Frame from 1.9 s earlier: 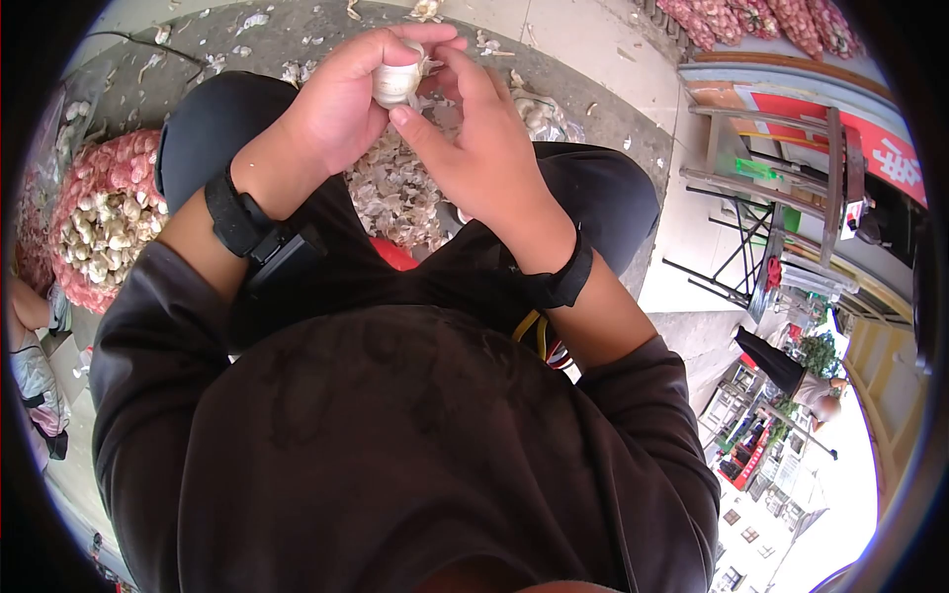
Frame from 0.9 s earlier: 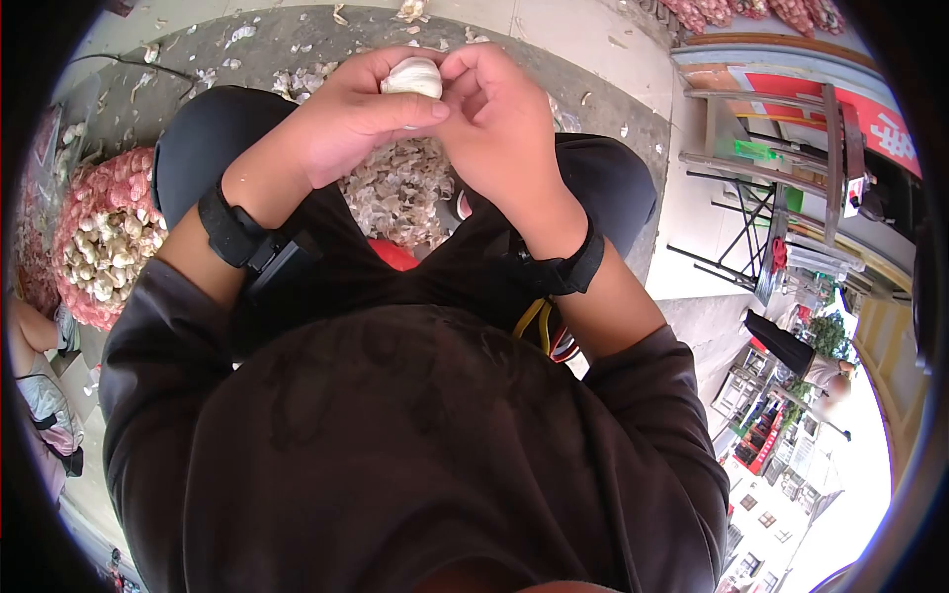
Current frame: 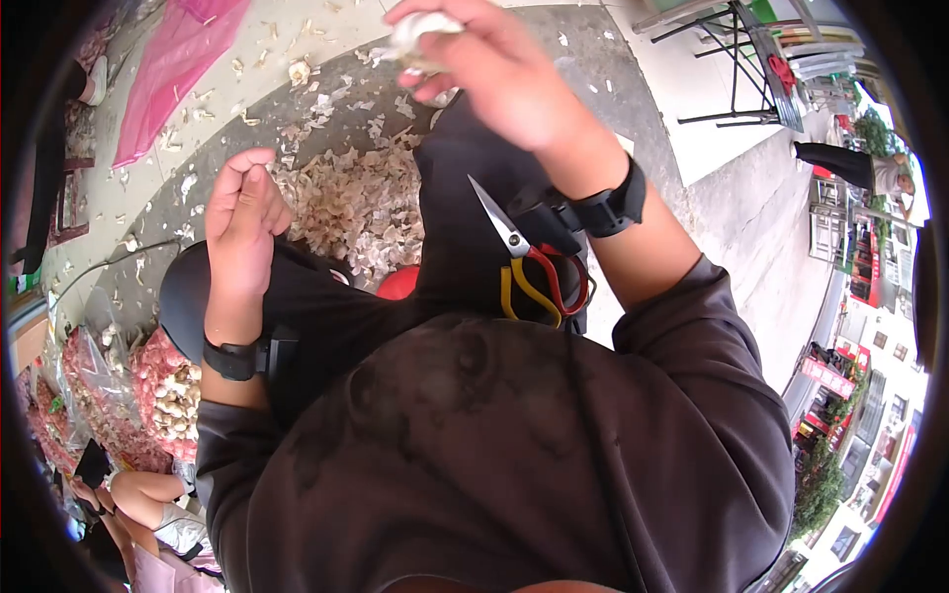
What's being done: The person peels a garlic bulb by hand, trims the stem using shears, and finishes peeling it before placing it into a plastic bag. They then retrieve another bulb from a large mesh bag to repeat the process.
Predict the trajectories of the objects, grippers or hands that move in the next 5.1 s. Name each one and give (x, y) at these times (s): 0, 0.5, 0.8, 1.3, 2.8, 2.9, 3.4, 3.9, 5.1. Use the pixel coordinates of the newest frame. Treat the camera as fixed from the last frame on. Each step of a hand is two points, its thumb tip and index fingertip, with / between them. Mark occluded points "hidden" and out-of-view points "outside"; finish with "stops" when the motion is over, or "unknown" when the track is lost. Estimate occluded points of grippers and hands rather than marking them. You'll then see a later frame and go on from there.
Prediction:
shears with red and yellow handles: (526, 255) (526, 255) (526, 255) (533, 258) (317, 134) (288, 128) (277, 127) (274, 152) (331, 15)
clear plastic bag of garlic: (511, 80) (555, 80) (498, 90) stops
left hand: (258, 173)/(275, 149) (280, 180)/(275, 148) (272, 172)/(269, 148) (135, 324)/(135, 316) (297, 368)/(296, 374) (297, 367)/(296, 373) (283, 370)/(284, 378) (232, 378)/(235, 382) (98, 207)/(108, 218)
right hand: (419, 50)/(402, 25) (584, 96)/(582, 99) (584, 94)/(580, 99) (540, 241)/(544, 225) (334, 198)/(309, 122) (304, 184)/(282, 124) (270, 167)/(274, 127) (271, 185)/(266, 147) (310, 40)/(316, 20)

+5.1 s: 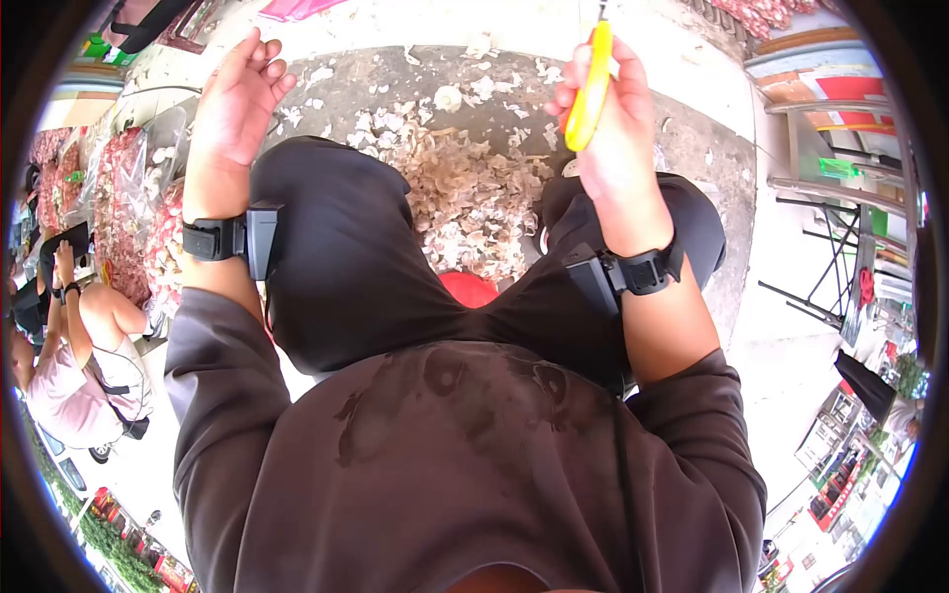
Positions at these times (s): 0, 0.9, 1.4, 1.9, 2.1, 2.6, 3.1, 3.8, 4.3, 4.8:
white garlic bulb: hidden hidden hidden hidden hidden hidden hidden hidden (719, 270) (440, 90)
shears with red and yellow handles: (599, 44) (791, 189) hidden hidden hidden hidden hidden hidden (740, 293) (439, 178)
left hand: (250, 38)/(253, 56) (450, 68)/(446, 66) (296, 156)/(298, 139) (277, 169)/(285, 146) (269, 174)/(270, 153) (269, 166)/(265, 153) (266, 167)/(264, 153) (281, 153)/(285, 138) (347, 108)/(363, 96) (398, 42)/(478, 63)
right hand: (578, 56)/(583, 37) (765, 194)/(779, 172) (591, 324)/(594, 305) (558, 247)/(565, 234) (547, 243)/(554, 230) (537, 250)/(545, 236) (535, 252)/(542, 238) (559, 276)/(556, 254) (722, 300)/(724, 262) (435, 206)/(397, 129)

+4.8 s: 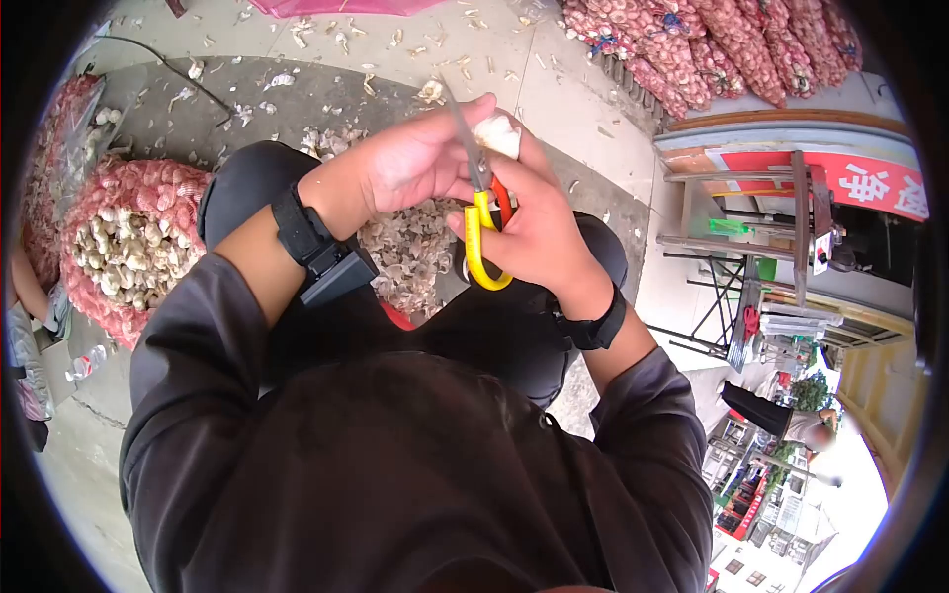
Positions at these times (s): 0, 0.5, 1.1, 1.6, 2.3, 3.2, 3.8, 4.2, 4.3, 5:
white garlic bulb: (497, 138) (405, 96) (444, 96) (423, 101) (431, 122) (424, 120) (425, 125) (420, 135) (418, 136) (399, 137)
shears with red and yellow handles: (482, 200) (487, 152) (471, 178) (451, 179) (456, 183) (454, 173) (449, 171) (450, 180) (446, 181) (443, 172)
left hand: (484, 92)/(511, 124) (394, 53)/(418, 65) (426, 51)/(463, 74) (408, 61)/(436, 81) (433, 111)/(434, 83) (430, 106)/(434, 80) (429, 109)/(432, 90) (424, 117)/(431, 99) (422, 119)/(429, 102) (400, 108)/(405, 112)
right hand: (467, 221)/(464, 156) (462, 161)/(469, 116) (448, 195)/(474, 155) (431, 193)/(457, 167) (436, 192)/(439, 177) (426, 175)/(428, 168) (422, 183)/(432, 166) (423, 192)/(438, 177) (421, 193)/(434, 185) (414, 179)/(422, 176)

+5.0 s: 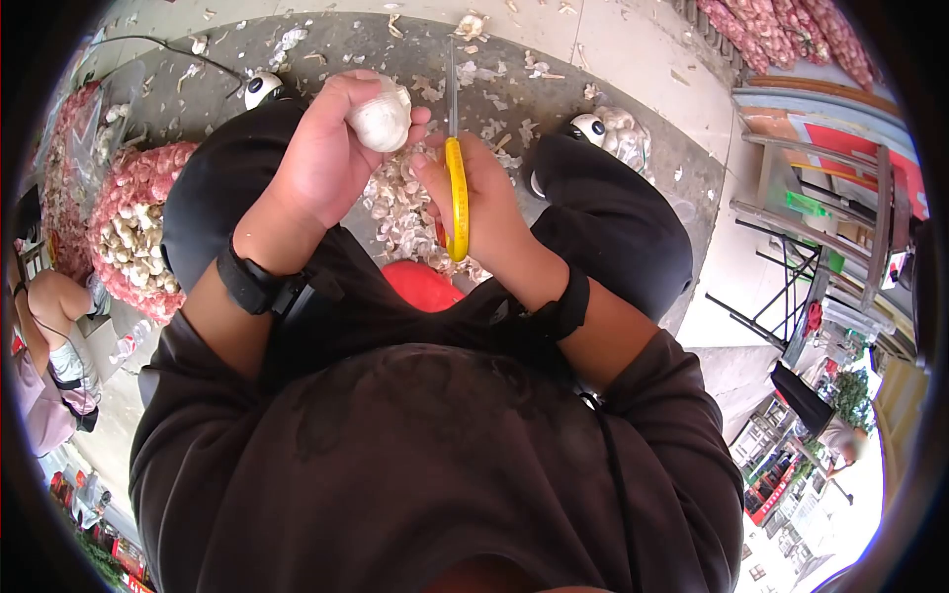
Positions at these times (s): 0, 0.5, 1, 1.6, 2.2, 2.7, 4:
white garlic bulb: (380, 116) (381, 94) (365, 93) (371, 98) (380, 99) (443, 138) (469, 112)
shears with red and yellow handles: (454, 151) (411, 187) (409, 201) (443, 245) (436, 200) hidden hidden
left hand: (369, 79)/(388, 77) (415, 95)/(397, 66) (396, 87)/(361, 68) (402, 94)/(378, 69) (410, 97)/(401, 81) (465, 118)/(466, 120) (457, 104)/(470, 70)
right hand: (409, 169)/(428, 156) (412, 235)/(424, 172) (408, 233)/(428, 178) (448, 242)/(445, 216) (440, 206)/(436, 184) (468, 123)/(442, 124) (480, 115)/(495, 70)

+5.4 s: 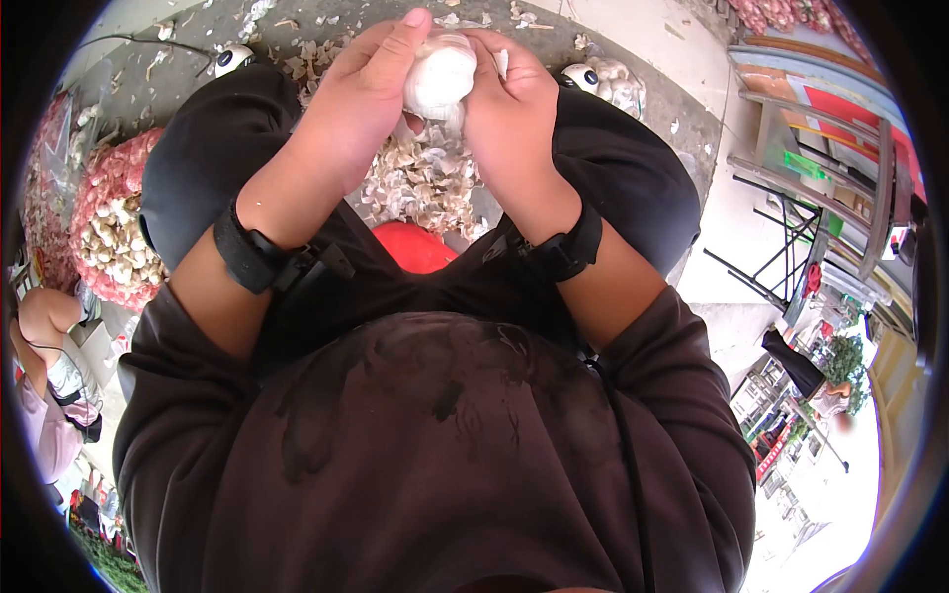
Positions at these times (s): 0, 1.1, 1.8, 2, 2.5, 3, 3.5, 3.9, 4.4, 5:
white garlic bulb: (439, 76) (408, 61) (405, 59) (407, 60) (419, 68) (423, 84) (402, 86) (406, 94) (437, 63) (677, 197)
left hand: (425, 27)/(445, 40) (444, 29)/(415, 30) (394, 15)/(422, 32) (377, 12)/(412, 28) (403, 25)/(432, 57) (409, 18)/(442, 58) (399, 22)/(415, 75) (409, 30)/(426, 79) (426, 19)/(452, 49) (450, 86)/(465, 80)
right hand: (472, 42)/(450, 39) (407, 105)/(428, 64) (456, 66)/(465, 42) (412, 98)/(448, 19) (405, 95)/(429, 44) (448, 60)/(435, 76) (425, 75)/(422, 64) (430, 68)/(429, 73) (439, 113)/(442, 17) (678, 183)/(679, 178)

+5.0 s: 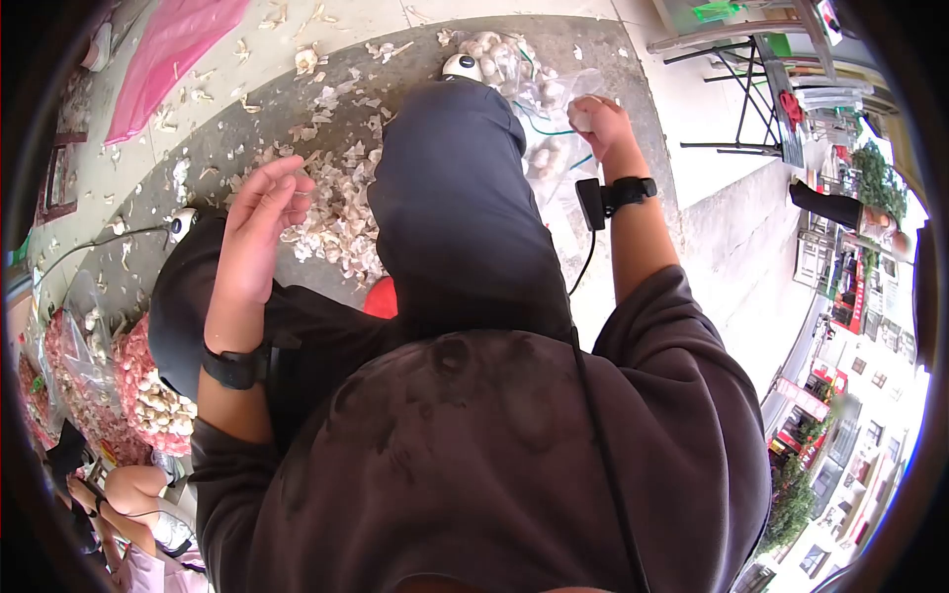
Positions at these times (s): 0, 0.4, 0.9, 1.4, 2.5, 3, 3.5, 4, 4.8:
clear plastic bag of garlic: (537, 111) (540, 113) (544, 116) (541, 117) (539, 115) (540, 121) (544, 134) (571, 112) (618, 151)
left hand: (284, 179)/(300, 162) (299, 183)/(308, 167) (317, 184)/(321, 169) (327, 194)/(330, 180) (344, 193)/(347, 179) (353, 187)/(355, 173) (341, 195)/(343, 176) (336, 190)/(336, 174) (323, 197)/(323, 177)
right hand: (575, 102)/(574, 97) (578, 136)/(578, 124) (587, 157)/(594, 146) (582, 171)/(592, 165) (516, 155)/(535, 149) (553, 174)/(536, 173) (590, 198)/(593, 202) (670, 107)/(661, 114) (783, 165)/(776, 163)

